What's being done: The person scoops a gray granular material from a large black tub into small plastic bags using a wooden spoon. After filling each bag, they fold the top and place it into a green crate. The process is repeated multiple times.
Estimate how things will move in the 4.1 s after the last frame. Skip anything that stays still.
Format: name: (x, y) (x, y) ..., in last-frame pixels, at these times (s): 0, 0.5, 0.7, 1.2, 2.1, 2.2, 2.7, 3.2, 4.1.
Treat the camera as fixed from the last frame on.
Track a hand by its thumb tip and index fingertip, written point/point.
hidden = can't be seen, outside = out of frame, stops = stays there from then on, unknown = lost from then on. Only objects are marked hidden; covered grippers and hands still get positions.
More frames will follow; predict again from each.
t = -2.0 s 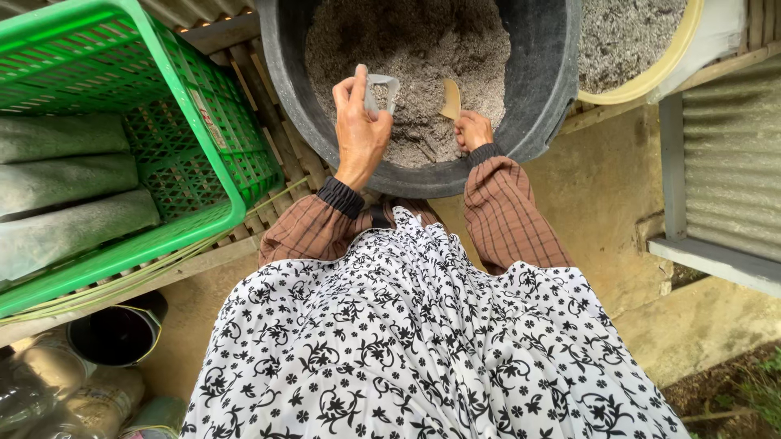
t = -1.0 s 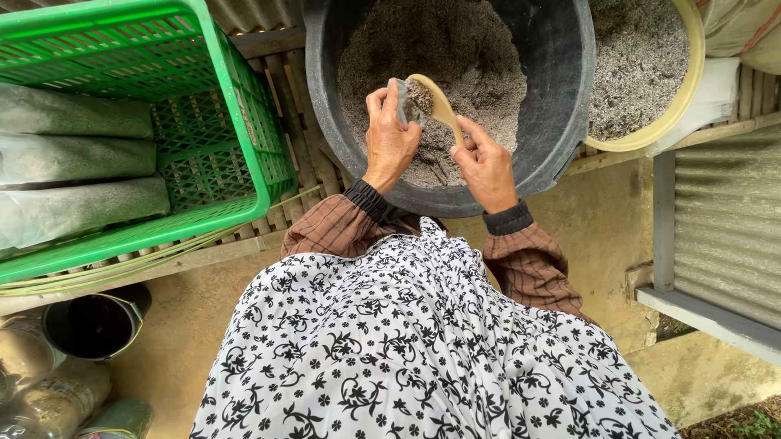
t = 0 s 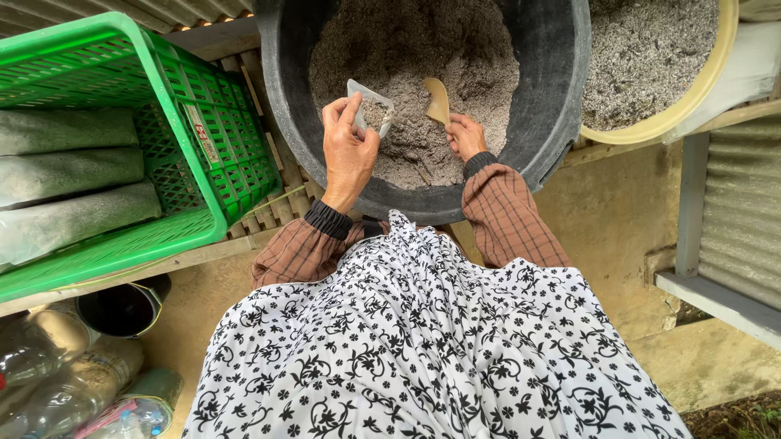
wooden spoon: (439, 106) (466, 104) (450, 106) (465, 80) (456, 106) (466, 103) (440, 101) (472, 93) (465, 110)
small clear plastic bag: (372, 111) (387, 106) (396, 101) (394, 106) (384, 109) (391, 107) (407, 102) (398, 107) (386, 110)
left hand: (368, 128)/(359, 94) (384, 124)/(369, 85) (396, 122)/(378, 80) (390, 123)/(373, 81) (382, 129)/(365, 86) (388, 130)/(371, 86) (408, 123)/(388, 80) (389, 127)/(387, 89) (381, 129)/(370, 90)
right hand: (450, 128)/(446, 117) (489, 137)/(482, 121) (473, 142)/(466, 121) (477, 126)/(481, 99) (473, 130)/(465, 119) (485, 132)/(478, 118) (455, 147)/(458, 112) (482, 123)/(488, 104) (481, 134)/(475, 121)

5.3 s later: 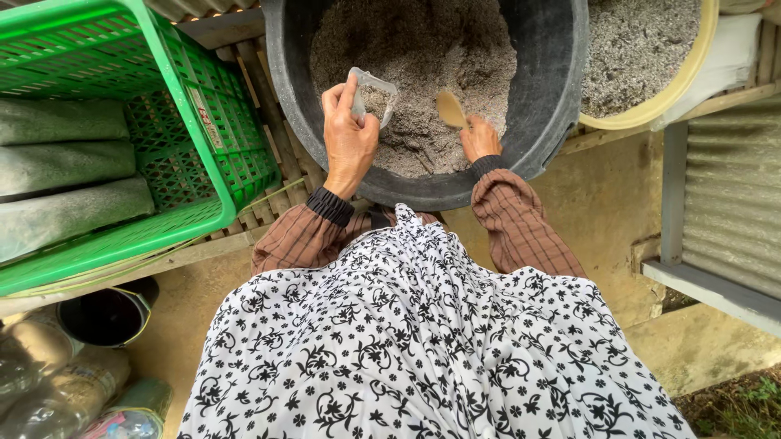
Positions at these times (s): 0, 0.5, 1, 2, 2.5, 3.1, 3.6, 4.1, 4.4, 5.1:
wooden spoon: (453, 112) (449, 106) (473, 91) (411, 38) (394, 67) (411, 67) (394, 78) (394, 62) (443, 49) (447, 85)
small clear plastic bag: (373, 99) (372, 99) (400, 88) (401, 99) (396, 112) (403, 118) stops
left hand: (366, 116)/(353, 71) (366, 117)/(352, 75) (396, 111)/(380, 68) (387, 118)/(377, 86) (379, 95)/(377, 88) (385, 111)/(378, 115) (393, 122)/(383, 111) (384, 118)/(386, 109) (388, 121)/(395, 115) (395, 124)/(383, 94)
right hand: (463, 128)/(468, 116) (462, 129)/(455, 117) (500, 127)/(490, 107) (419, 96)/(419, 96) (413, 119)/(417, 109) (425, 107)/(423, 107) (420, 112)/(425, 115) (420, 103)/(425, 107) (474, 75)/(463, 76) (467, 100)/(459, 95)

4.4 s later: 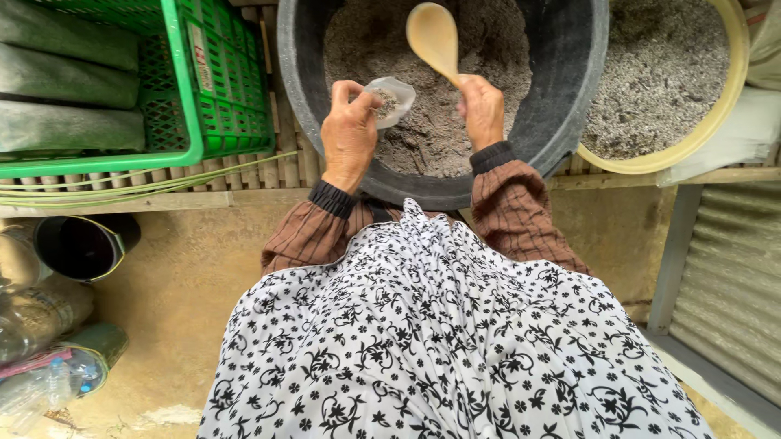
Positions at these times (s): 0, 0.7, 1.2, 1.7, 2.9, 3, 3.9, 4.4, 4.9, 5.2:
wooden spoon: (438, 49) (441, 88) (462, 79) (417, 93) (474, 87) (478, 84) (438, 76) (458, 63) (441, 92) (461, 93)
left hand: (369, 107)/(376, 103) (374, 112)/(367, 79) (382, 113)/(380, 70) (382, 113)/(375, 70) (371, 116)/(374, 83) (373, 117)/(375, 83) (380, 114)/(378, 77) (378, 119)/(367, 91) (380, 124)/(368, 84) (383, 121)/(369, 79)
right hand: (464, 80)/(454, 80) (458, 107)/(451, 101) (495, 108)/(483, 98) (445, 133)/(448, 102) (490, 114)/(483, 102) (498, 113)/(489, 99) (468, 124)/(472, 91) (467, 86)/(470, 70) (453, 111)/(449, 101) (482, 117)/(475, 106)

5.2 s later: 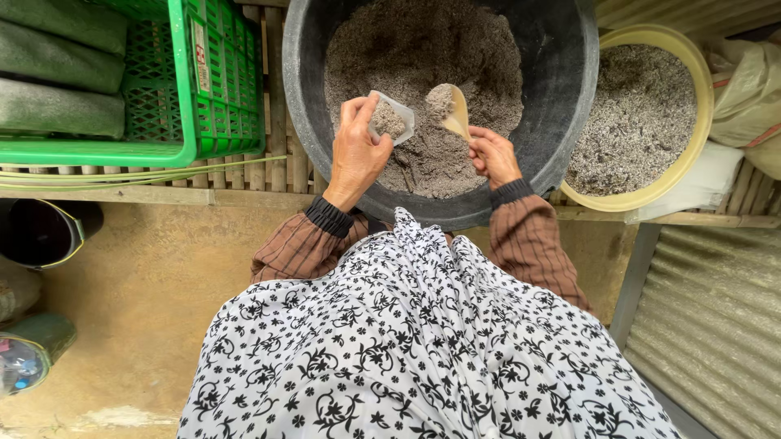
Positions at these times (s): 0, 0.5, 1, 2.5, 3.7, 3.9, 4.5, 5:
wooden spoon: (456, 117) (431, 117) (470, 97) (421, 114) (390, 59) (387, 49) (450, 109) (435, 117)
small clear plastic bag: (390, 118) (391, 115) (375, 112) (391, 112) (385, 116) (384, 110) (371, 119) (371, 117)
left hand: (384, 134)/(375, 92) (391, 133)/(378, 89) (367, 131)/(358, 87) (391, 132)/(376, 86) (367, 118)/(364, 100) (367, 117)/(364, 114) (357, 123)/(361, 105) (366, 128)/(360, 104)
right hand: (475, 142)/(468, 131) (455, 152)/(451, 132) (485, 140)/(489, 115) (438, 158)/(445, 130) (403, 108)/(419, 61) (402, 103)/(415, 60) (461, 133)/(466, 122) (450, 139)/(444, 131)

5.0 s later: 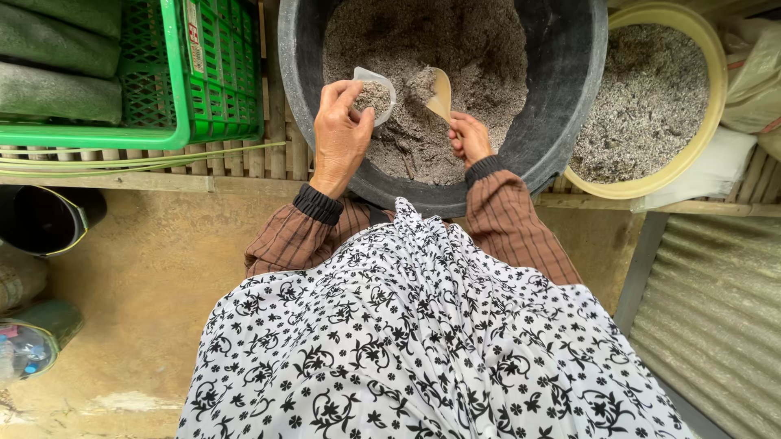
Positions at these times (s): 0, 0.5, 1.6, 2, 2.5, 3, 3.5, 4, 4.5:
wooden spoon: (439, 99) (453, 89) (452, 115) (437, 113) (458, 92) (410, 91) (447, 87) (420, 109) (458, 94)
left hand: (369, 108)/(362, 82) (378, 112)/(364, 65) (377, 111)/(370, 79) (373, 114)/(361, 74) (378, 115)/(362, 69) (381, 115)/(362, 69) (375, 120)/(367, 72) (369, 119)/(352, 75) (375, 116)/(362, 70)
right hand: (454, 122)/(449, 114) (487, 122)/(475, 108) (463, 134)/(465, 123) (450, 133)/(445, 124) (488, 127)/(477, 108) (433, 139)/(438, 102) (467, 117)/(470, 99) (433, 129)/(430, 120) (484, 127)/(477, 111)

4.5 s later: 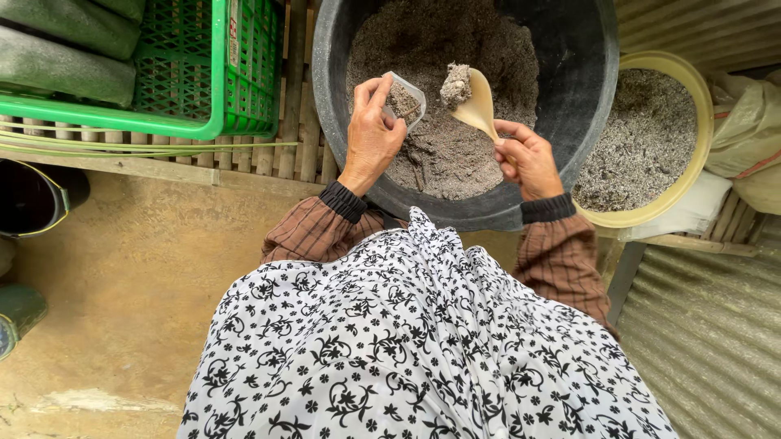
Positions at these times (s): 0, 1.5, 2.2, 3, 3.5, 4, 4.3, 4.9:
wooden spoon: (477, 107) (419, 55) (434, 124) (457, 108) (435, 107) (450, 111) (431, 122) (465, 104)
right hand: (499, 141)/(493, 125) (434, 99)/(435, 102) (444, 140)/(440, 132) (481, 142)/(478, 120) (462, 146)/(465, 121) (455, 134)/(462, 120) (444, 142)/(441, 133) (497, 142)/(489, 122)

